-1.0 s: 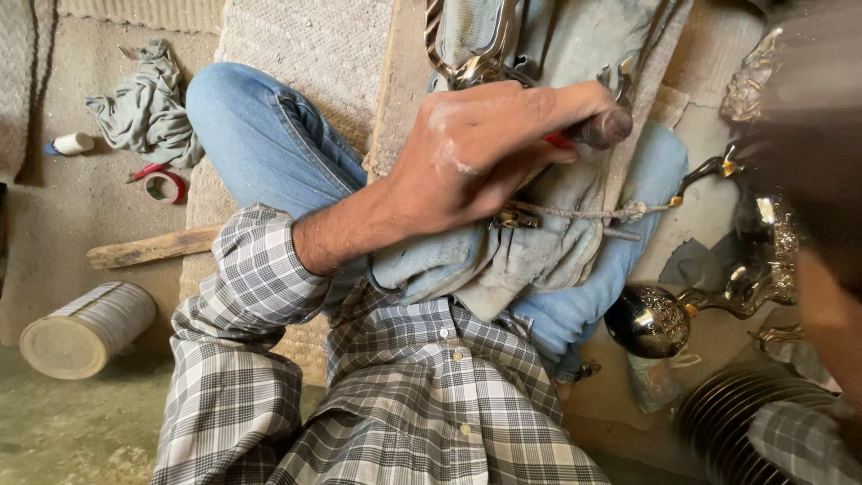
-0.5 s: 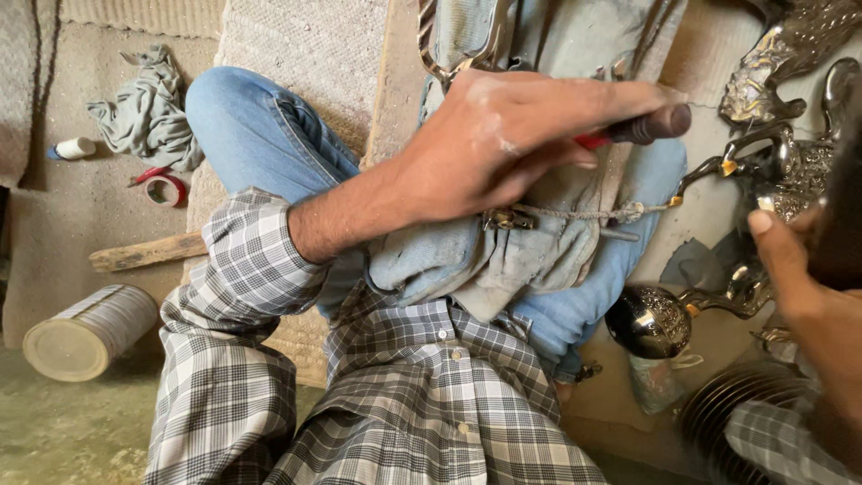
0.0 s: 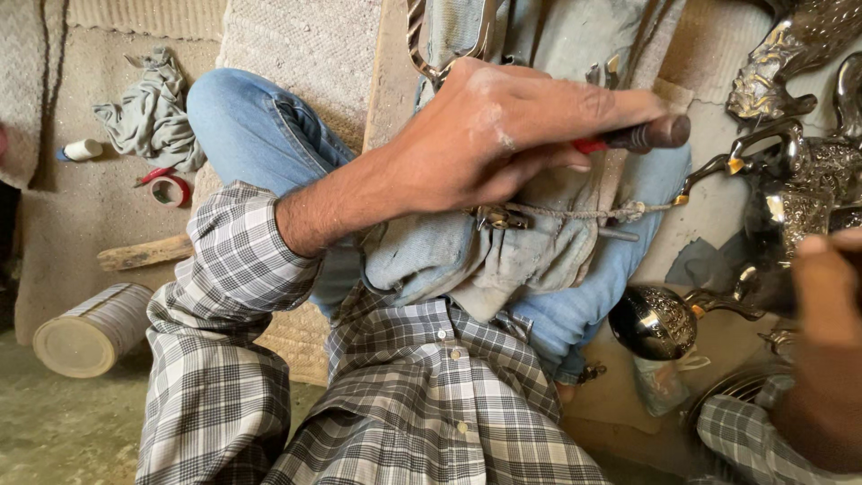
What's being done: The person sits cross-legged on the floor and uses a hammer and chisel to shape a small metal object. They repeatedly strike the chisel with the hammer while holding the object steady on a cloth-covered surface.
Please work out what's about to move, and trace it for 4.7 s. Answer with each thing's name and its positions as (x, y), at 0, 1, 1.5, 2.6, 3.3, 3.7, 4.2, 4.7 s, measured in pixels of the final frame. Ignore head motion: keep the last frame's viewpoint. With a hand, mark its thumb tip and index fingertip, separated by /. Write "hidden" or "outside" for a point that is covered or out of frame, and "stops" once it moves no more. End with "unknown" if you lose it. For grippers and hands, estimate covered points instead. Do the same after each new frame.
red chisel with dark handle: (617, 139) (631, 184) (606, 212) (605, 152) (601, 154) (590, 116) (605, 142) (614, 197)
dark wooden mallet: (822, 283) (785, 251) (804, 354) (802, 274) (829, 253) (789, 153) (818, 172) (806, 281)
left hand: (562, 135)/(652, 111) (588, 190)/(656, 166) (567, 215)/(594, 192) (565, 155)/(638, 118) (538, 146)/(625, 114) (564, 149)/(609, 91) (573, 156)/(628, 111) (563, 177)/(636, 172)
right hand: (812, 280)/(814, 275) (705, 272)/(781, 248) (725, 299)/outside (720, 281)/(836, 290) (754, 264)/(764, 271) (759, 248)/(801, 204) (762, 255)/(776, 247) (714, 272)/(795, 241)

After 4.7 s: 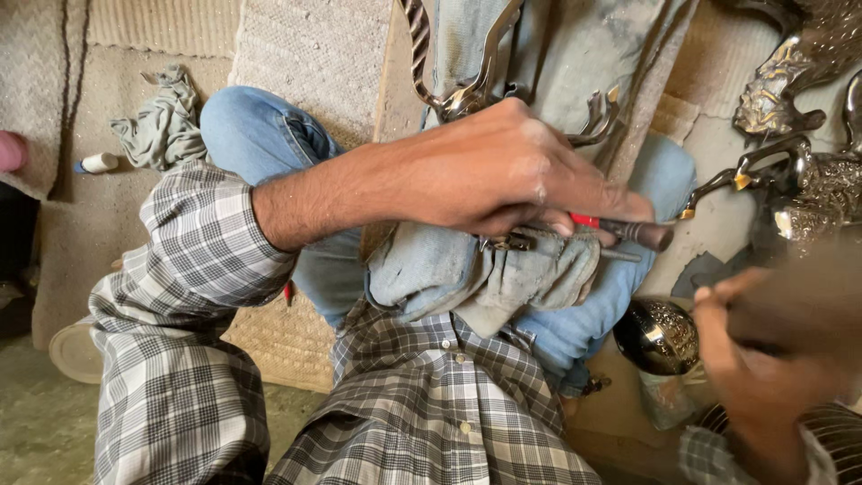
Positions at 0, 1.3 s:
red chisel with dark handle: (613, 228) (678, 248)
dark wooden mallet: (805, 303) outside
left hand: (565, 206)/(634, 206) (269, 253)/(257, 242)
right hand: (713, 295)/(791, 270) (652, 268)/(689, 229)

